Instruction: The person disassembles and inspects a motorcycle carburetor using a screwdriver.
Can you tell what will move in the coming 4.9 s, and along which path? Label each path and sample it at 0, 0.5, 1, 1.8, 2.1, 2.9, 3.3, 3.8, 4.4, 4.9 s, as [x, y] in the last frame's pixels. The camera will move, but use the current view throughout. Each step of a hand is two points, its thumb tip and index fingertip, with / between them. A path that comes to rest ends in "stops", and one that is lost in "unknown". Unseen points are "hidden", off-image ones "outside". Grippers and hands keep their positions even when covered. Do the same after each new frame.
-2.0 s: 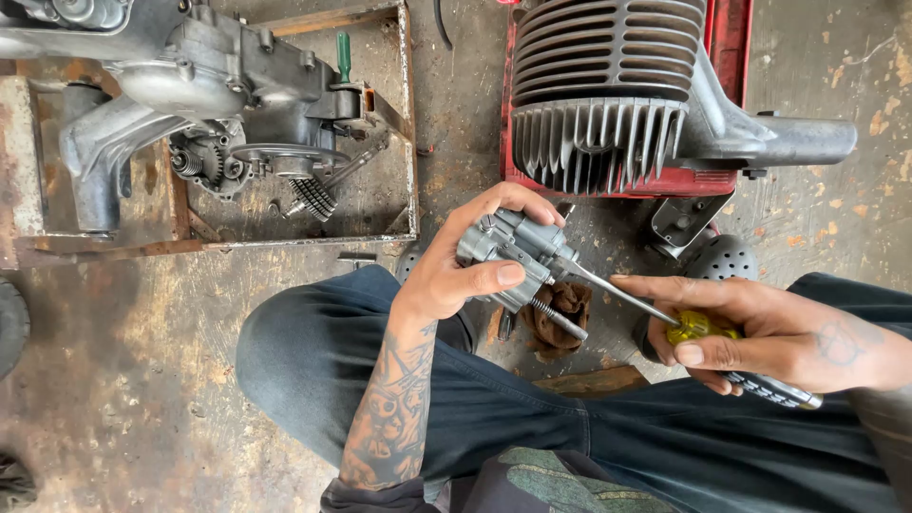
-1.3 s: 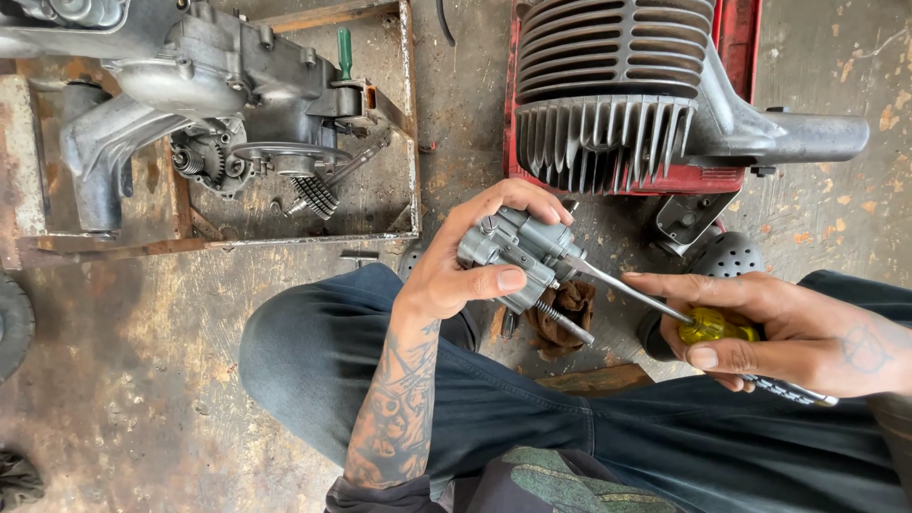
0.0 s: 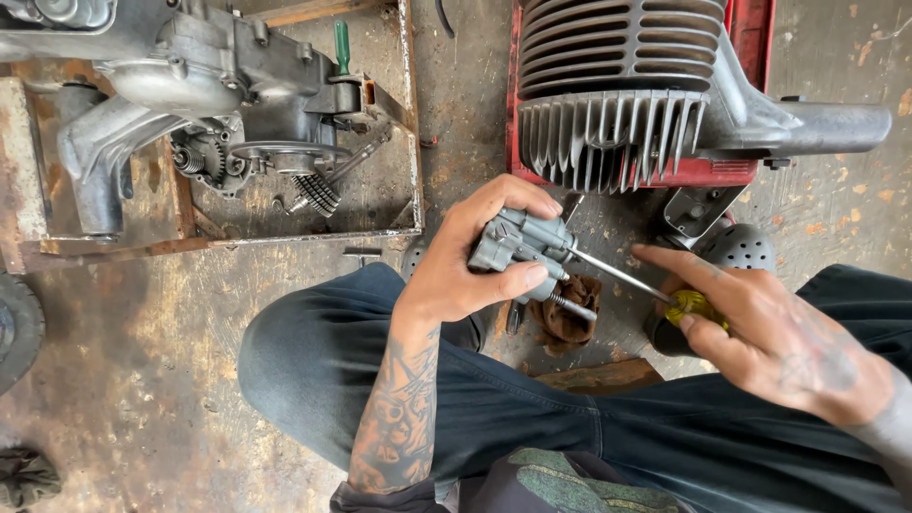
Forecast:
grey metal carburetor: [523, 252] [526, 252] [526, 246] [533, 245] [530, 245] [544, 245] [587, 270] [597, 280] [589, 274] [516, 242]
yellow and black flathead screwdriver: [684, 305] [691, 299] [691, 290] [704, 285] [706, 291] [702, 283] [687, 275] [683, 275] [686, 270] [704, 342]
left hand: [536, 278]/[547, 220] [539, 276]/[553, 219] [540, 266]/[551, 211] [543, 267]/[557, 215] [542, 264]/[557, 212] [555, 272]/[567, 216] [600, 302]/[617, 245] [624, 310]/[628, 251] [601, 305]/[618, 248] [507, 260]/[526, 199]
right hand: [697, 330]/[651, 257] [667, 328]/[669, 286] [699, 323]/[661, 246] [705, 317]/[676, 252] [688, 313]/[695, 263] [700, 307]/[698, 265] [647, 294]/[636, 275] [639, 300]/[639, 279] [660, 295]/[650, 253] [706, 332]/[654, 323]

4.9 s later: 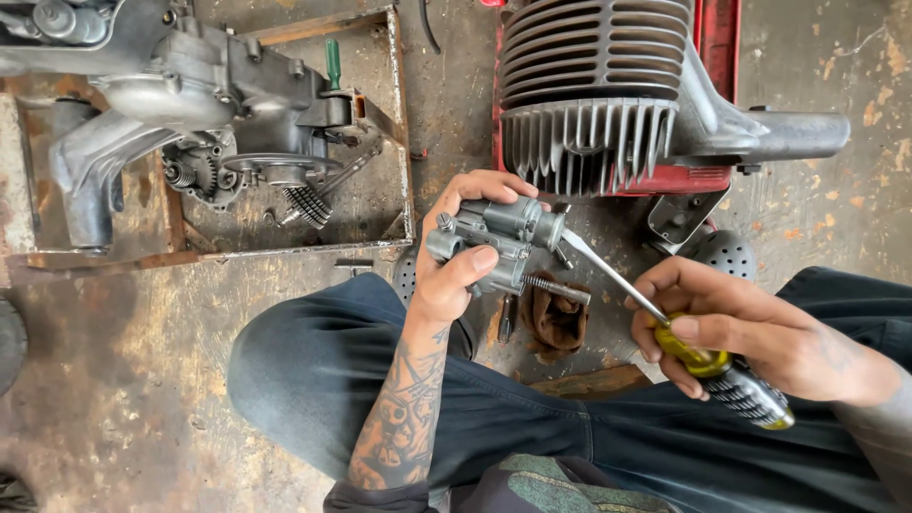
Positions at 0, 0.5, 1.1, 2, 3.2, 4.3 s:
grey metal carburetor: [499, 242] [503, 251] [498, 249] [520, 262] [522, 262] [539, 275]
yellow and black flathead screwdriver: [681, 336] [685, 334] [702, 324] [691, 335] [698, 347] [701, 308]
left hand: [490, 260]/[508, 201] [497, 268]/[523, 209] [483, 267]/[511, 210] [517, 288]/[545, 227] [520, 289]/[546, 228] [554, 312]/[566, 247]
right hand: [682, 326]/[634, 320] [689, 329]/[642, 319] [697, 336]/[651, 323] [684, 315]/[636, 335] [685, 314]/[630, 336] [668, 319]/[684, 328]

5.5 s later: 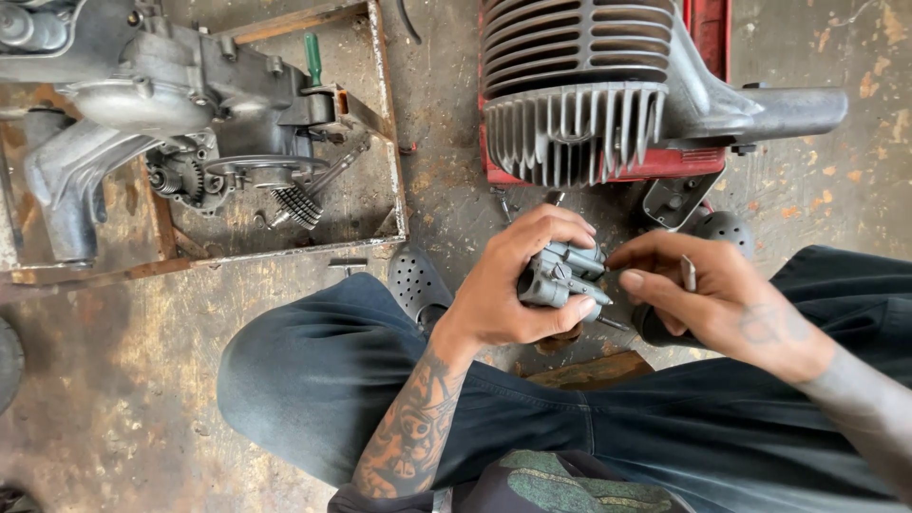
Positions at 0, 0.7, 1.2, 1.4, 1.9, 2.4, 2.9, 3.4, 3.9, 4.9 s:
grey metal carburetor: [561, 276] [571, 279] [572, 281] [572, 281] [570, 280] [571, 282] [569, 283] [558, 272] [466, 252] [400, 266]
yellow and black flathead screwdriver: [688, 281] [667, 277] [666, 278] [668, 275] [667, 274] [668, 276] [671, 277] [686, 276] [658, 255] [593, 230]
left hand: [584, 308]/[588, 251] [598, 307]/[596, 248] [598, 307]/[597, 251] [591, 312]/[599, 252] [589, 312]/[597, 254] [590, 313]/[598, 253] [588, 316]/[596, 255] [574, 302]/[580, 247] [457, 261]/[476, 205] [373, 252]/[393, 218]
right hand: [633, 287]/[614, 277] [618, 280]/[608, 290] [616, 287]/[609, 288] [619, 295]/[611, 283] [626, 292]/[613, 280] [624, 293]/[613, 281] [619, 300]/[622, 284] [627, 290]/[622, 281] [636, 262]/[636, 242] [574, 232]/[575, 220]

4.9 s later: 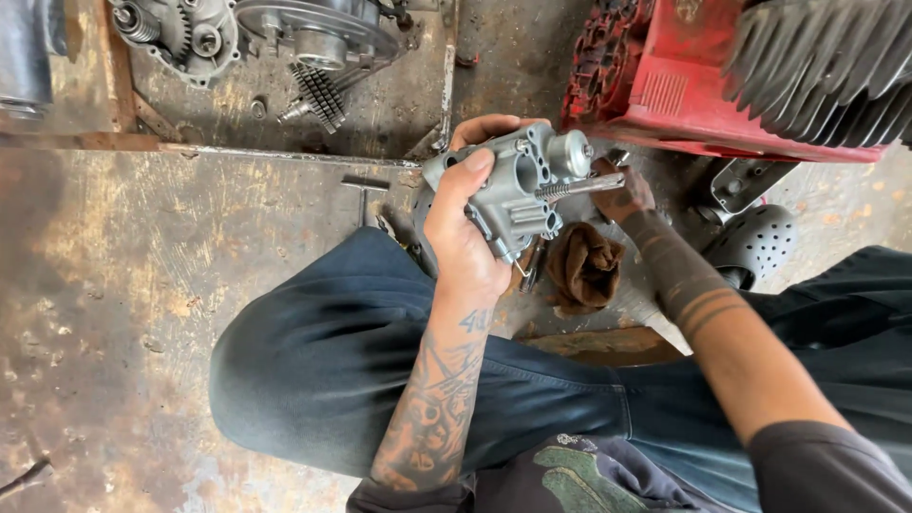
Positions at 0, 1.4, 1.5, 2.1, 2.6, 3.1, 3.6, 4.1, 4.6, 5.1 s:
grey metal carburetor: [509, 185] [818, 222] [842, 223] [796, 249] [801, 252] [804, 257] [774, 251] [749, 250] [744, 230] [749, 233]
yellow and black flathead screwdriver: [613, 185] outside outside outside outside outside [875, 362] [857, 359] [862, 296] [892, 286]
left hand: [480, 160]/[509, 118] [823, 252]/[841, 147] [827, 273]/[868, 164] [793, 300]/[832, 195] [793, 306]/[833, 204] [799, 317]/[835, 214] [762, 305]/[816, 215] [735, 304]/[789, 220] [738, 272]/[786, 197] [747, 273]/[790, 195]
right hand: [594, 185]/[595, 172] outside/[822, 305] outside/[824, 312] [873, 322]/[788, 316] [863, 319]/[773, 312] [859, 319]/[769, 313] [805, 307]/[731, 289] [797, 311]/[717, 276] [801, 288]/[787, 261] [797, 275]/[818, 257]

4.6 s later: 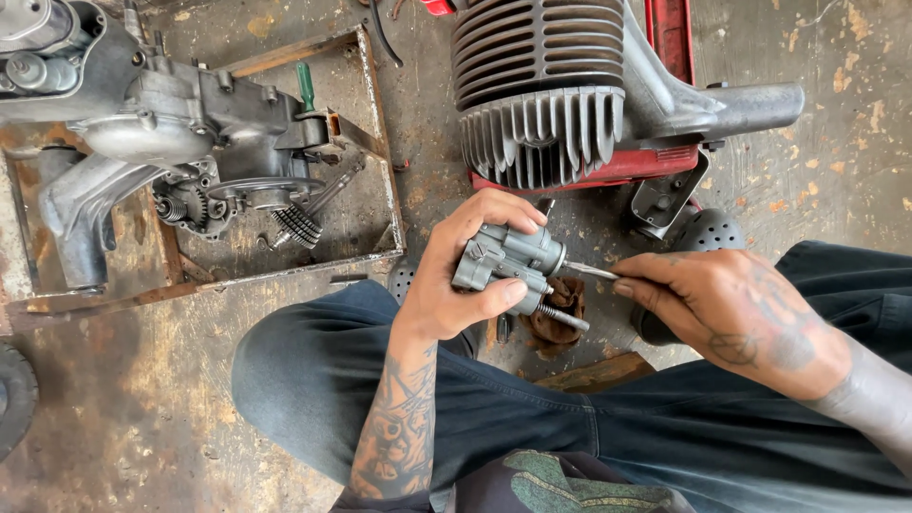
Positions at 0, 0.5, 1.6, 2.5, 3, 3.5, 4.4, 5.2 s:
grey metal carburetor: [510, 264] [521, 264] [541, 266] stops
yellow and black flathead screwdriver: [684, 292] [705, 280] [662, 304] [665, 311] stops
left hand: [515, 293]/[531, 237] [527, 292]/[540, 234] [548, 294]/[561, 238] [554, 300]/[563, 241] [556, 300]/[563, 243] [556, 300]/[564, 243] [547, 289]/[557, 236] [545, 289]/[559, 237]
right hand: [634, 295]/[627, 276] [638, 286]/[644, 268] [613, 260]/[607, 291] [608, 276]/[601, 292] [607, 282]/[597, 282] [606, 282]/[599, 284] [606, 288]/[602, 269] [612, 286]/[605, 277]

